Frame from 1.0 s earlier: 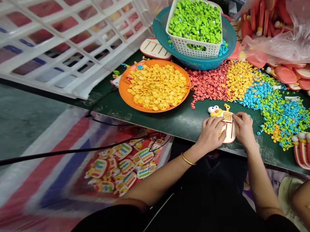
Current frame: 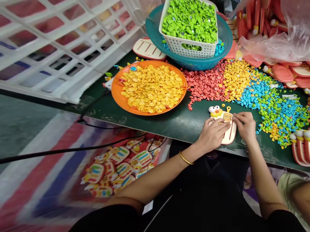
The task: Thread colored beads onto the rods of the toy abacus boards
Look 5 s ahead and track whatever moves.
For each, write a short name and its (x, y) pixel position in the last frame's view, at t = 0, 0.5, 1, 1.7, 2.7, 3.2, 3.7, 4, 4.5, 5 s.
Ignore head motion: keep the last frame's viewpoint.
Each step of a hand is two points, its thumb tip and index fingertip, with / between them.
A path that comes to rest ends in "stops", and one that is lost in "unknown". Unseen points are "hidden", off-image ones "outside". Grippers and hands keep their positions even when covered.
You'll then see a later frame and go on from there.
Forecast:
cream duck abacus board: (225, 127) (225, 126) (225, 127) (224, 126) (228, 124) (227, 124) (227, 121) stops
left hand: (225, 132)/(232, 126) (231, 138)/(227, 127) (231, 137)/(232, 127) (230, 136)/(232, 123) (233, 133)/(240, 126) (233, 130)/(233, 120) (234, 129)/(232, 126) (234, 129)/(234, 124) (242, 138)/(240, 115) (240, 137)/(238, 116)
right hand: (236, 116)/(233, 114) (232, 105)/(231, 104) (234, 124)/(229, 123) (236, 117)/(233, 117) (241, 113)/(238, 113) (235, 115)/(229, 114) (245, 117)/(243, 115) (237, 111)/(234, 109) (250, 109)/(248, 107) (239, 114)/(234, 114)

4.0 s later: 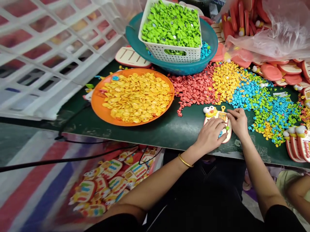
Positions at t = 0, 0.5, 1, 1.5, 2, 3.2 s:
cream duck abacus board: (219, 126) (221, 126) (220, 124) (221, 126) (221, 127) (221, 136)
left hand: (227, 133)/(227, 127) (236, 140)/(232, 117) (234, 139)/(231, 118) (233, 144)/(232, 128) (232, 143)/(233, 122) (220, 126)/(211, 107)
right hand: (229, 114)/(226, 112) (242, 110)/(241, 109) (231, 117)/(227, 116) (242, 109)/(240, 110) (248, 129)/(244, 125) (237, 130)/(233, 129)

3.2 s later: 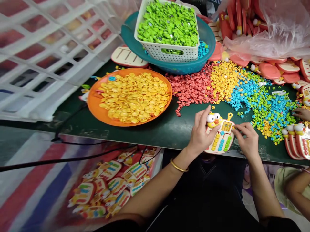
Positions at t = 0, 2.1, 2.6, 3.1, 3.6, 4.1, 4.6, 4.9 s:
cream duck abacus board: (220, 135) (303, 163) hidden hidden hidden hidden hidden hidden
stack of beaded duck abacus boards: (297, 142) outside hidden hidden hidden hidden hidden hidden
cream duck abacus board with red back: (269, 70) (269, 70) (269, 70) (269, 71) (213, 140) (216, 136) stops
left hand: (219, 125)/(210, 107) (309, 162)/(285, 139) unknown

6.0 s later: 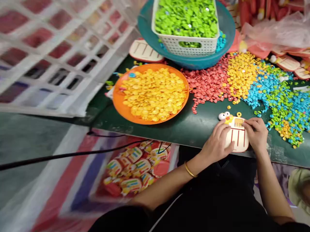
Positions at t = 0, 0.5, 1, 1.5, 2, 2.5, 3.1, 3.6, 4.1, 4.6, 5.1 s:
right hand: (245, 123)/(245, 124) (238, 120)/(231, 118) (221, 100)/(220, 98) (225, 100)/(221, 97) (227, 112)/(222, 113) (249, 119)/(247, 120) (215, 101)/(215, 101) (249, 133)/(244, 130) (246, 119)/(243, 119) (228, 107)/(226, 109) (225, 107)/(225, 108)

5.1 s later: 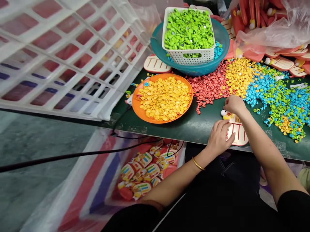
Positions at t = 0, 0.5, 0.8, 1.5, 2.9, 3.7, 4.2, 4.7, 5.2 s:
cream duck abacus board with red back: (236, 130) (236, 128) (231, 128) (233, 124) (232, 123) (234, 124) (234, 125) (232, 126) (228, 130)
left hand: (235, 133)/(233, 125) (234, 132)/(231, 124) (231, 133)/(234, 130) (232, 128)/(237, 120) (234, 129)/(233, 121) (235, 129)/(233, 124) (236, 130)/(233, 125) (233, 132)/(231, 126) (227, 135)/(226, 129)
right hand: (225, 106)/(225, 107) (246, 123)/(240, 122) (235, 122)/(232, 121) (239, 103)/(239, 104) (242, 111)/(239, 112) (238, 108)/(236, 109) (238, 109)/(238, 109) (237, 113)/(233, 110) (233, 114)/(231, 112)

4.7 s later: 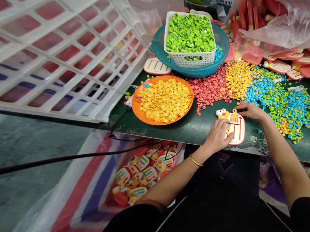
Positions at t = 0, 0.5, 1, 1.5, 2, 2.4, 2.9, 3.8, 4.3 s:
left hand: (233, 134)/(231, 128) (227, 137)/(226, 131) (229, 134)/(228, 128) (234, 133)/(229, 129) (234, 133)/(229, 130) (235, 133)/(229, 130) (235, 133)/(229, 130) (234, 133)/(236, 125) (233, 133)/(239, 124)
right hand: (237, 115)/(233, 112) (233, 116)/(230, 114) (238, 117)/(237, 117) (241, 116)/(236, 116) (240, 116)/(237, 116) (241, 116)/(236, 117) (240, 120)/(238, 122) (240, 123)/(234, 121) (246, 107)/(244, 108)

